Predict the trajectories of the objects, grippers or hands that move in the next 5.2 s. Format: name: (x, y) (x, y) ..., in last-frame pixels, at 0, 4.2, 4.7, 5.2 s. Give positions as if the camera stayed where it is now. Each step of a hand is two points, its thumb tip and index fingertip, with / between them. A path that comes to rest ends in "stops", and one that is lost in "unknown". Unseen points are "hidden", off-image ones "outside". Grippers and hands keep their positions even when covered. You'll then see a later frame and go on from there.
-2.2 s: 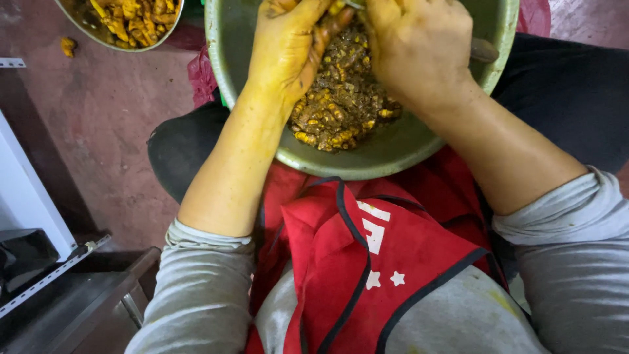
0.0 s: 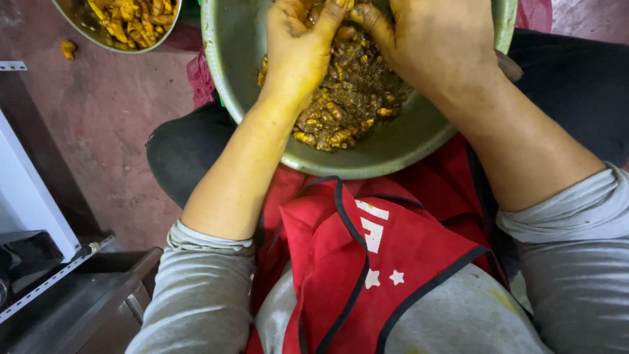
small knife with brown handle: (442, 34) hidden hidden (446, 22)
small turmeric root: (342, 5) (355, 11) (362, 10) (352, 21)
left hand: outside (356, 8)/(355, 8) outside outside/(335, 7)

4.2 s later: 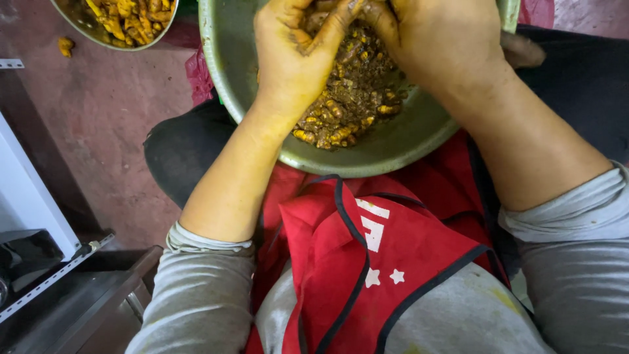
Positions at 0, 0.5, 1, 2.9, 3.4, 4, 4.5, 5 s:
small knife with brown handle: hidden hidden (447, 17) (433, 36) hidden hidden (332, 10) (332, 10)
left hand: (355, 3)/(354, 3) outside outside/(333, 2) unknown

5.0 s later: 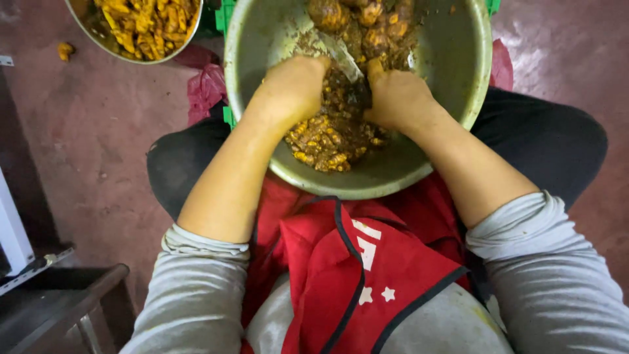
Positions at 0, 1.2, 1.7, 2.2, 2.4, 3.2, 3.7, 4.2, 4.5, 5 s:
small knife with brown handle: (339, 55) (388, 3) (379, 22) (362, 52) (360, 58) (361, 51) (354, 52) (367, 47) (366, 59) (368, 51)
knobby turmeric root: hidden (342, 28) (329, 26) (343, 38) (346, 40) (344, 16) (347, 31) (354, 48) (355, 44) (352, 29)
left hand: (294, 95)/(323, 76) (342, 27)/outside outside/(344, 13) (332, 0)/(350, 13) (337, 2)/(353, 37) outside/(351, 13) outside/(346, 16) (353, 5)/(356, 21) outside/(361, 21) outside/(361, 6)
right hand: (367, 116)/(377, 76) (392, 40)/(394, 37) (385, 52)/(382, 31) (349, 79)/(377, 54) (345, 75)/(368, 59) (344, 60)/(363, 51) (346, 64)/(362, 63) (345, 74)/(376, 41) (344, 73)/(378, 62) (355, 57)/(373, 47)

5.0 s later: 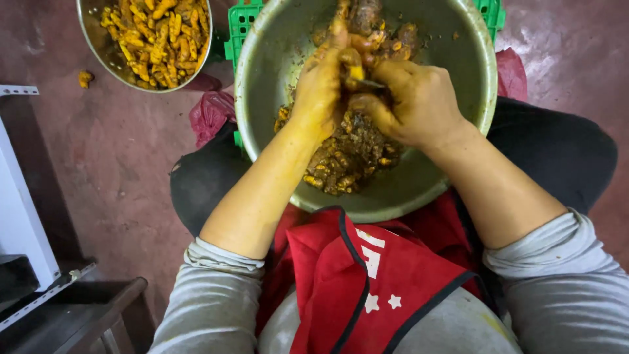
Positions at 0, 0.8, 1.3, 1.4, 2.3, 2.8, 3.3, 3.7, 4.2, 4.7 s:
small knife with brown handle: (371, 85) (371, 71) (383, 66) (381, 69) (375, 76) (371, 78) (375, 70) (383, 64) (378, 60) (391, 53)
knobby turmeric root: (355, 69) (353, 75) (372, 82) (369, 84) (371, 65) (367, 61) (369, 61) (368, 60) (364, 57) (355, 52)
left hand: (339, 28)/(364, 47) (351, 48)/(357, 38) (357, 62)/(379, 41) (359, 63)/(381, 46) (357, 54)/(377, 39) (357, 56)/(369, 43) (359, 59)/(370, 47) (355, 61)/(362, 45) (353, 59)/(358, 49) (345, 50)/(349, 38)
right hand: (359, 93)/(376, 83) (352, 111)/(376, 69) (358, 99)/(398, 76) (358, 99)/(397, 80) (359, 89)/(392, 82) (359, 88)/(389, 82) (359, 88)/(391, 73) (358, 85)/(390, 69) (352, 81)/(388, 66) (376, 76)/(391, 59)

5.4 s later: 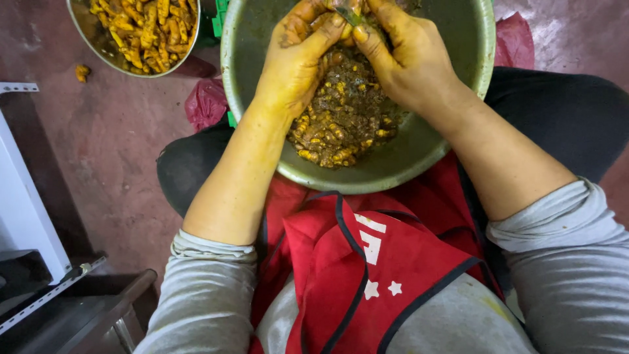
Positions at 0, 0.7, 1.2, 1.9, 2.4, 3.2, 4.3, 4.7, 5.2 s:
small knife with brown handle: (354, 18) (349, 7) (397, 53) (343, 23) (358, 14) (345, 34) (410, 104) (411, 106) (354, 18)
knobby turmeric root: (345, 22) (344, 16) (345, 20) (332, 27) (335, 28) (338, 27) (343, 27) (334, 25) (340, 24)
left hand: (343, 21)/(341, 9) (340, 21)/(335, 13) (337, 19)/(332, 9) (329, 14)/(333, 7) (328, 16)/(335, 9) (329, 16)/(336, 9) (334, 18)/(338, 8) (327, 9)/(339, 10) (338, 18)/(343, 18)
right hand: (358, 32)/(358, 2) (354, 18)/(350, 17) (360, 8)/(347, 23) (348, 40)/(352, 9) (354, 28)/(353, 21) (343, 44)/(350, 9) (360, 15)/(354, 29) (360, 18)/(359, 18) (356, 29)/(362, 24)

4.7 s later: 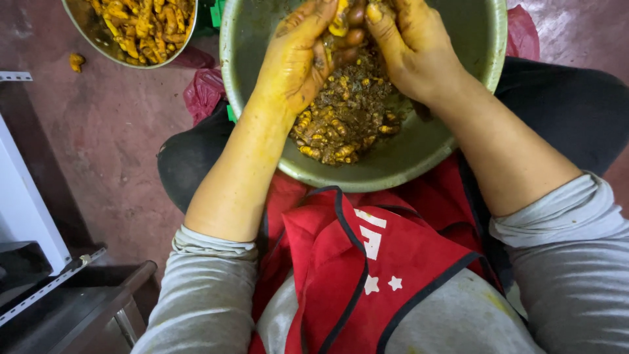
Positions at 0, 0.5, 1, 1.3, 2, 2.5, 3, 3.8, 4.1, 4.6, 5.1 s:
small knife with brown handle: (419, 105) (361, 10) (360, 7) (363, 11) (364, 6) (364, 7) (422, 105) (368, 14) (366, 16) (364, 12) (355, 21)
knobby turmeric root: (340, 18) (346, 17) (346, 17) (348, 18) (348, 15) (348, 15) (343, 10) (355, 16) (352, 14) stops
left hand: (333, 1)/(346, 2) (344, 10)/(349, 11) (342, 8)/(348, 16) (342, 8)/(345, 21) (341, 6)/(347, 17) (341, 8)/(352, 6) outside/(334, 4) (346, 14)/(351, 8) (343, 11)/(351, 7) stops
right hand: (368, 11)/(366, 11) (363, 22)/(369, 17) (366, 17)/(375, 26) (362, 22)/(365, 21) (366, 16)/(379, 16) (366, 13)/(371, 19) (372, 7)/(373, 15) (350, 30)/(381, 15) (348, 29)/(380, 17) (350, 31)/(376, 19) (349, 32)/(371, 27)

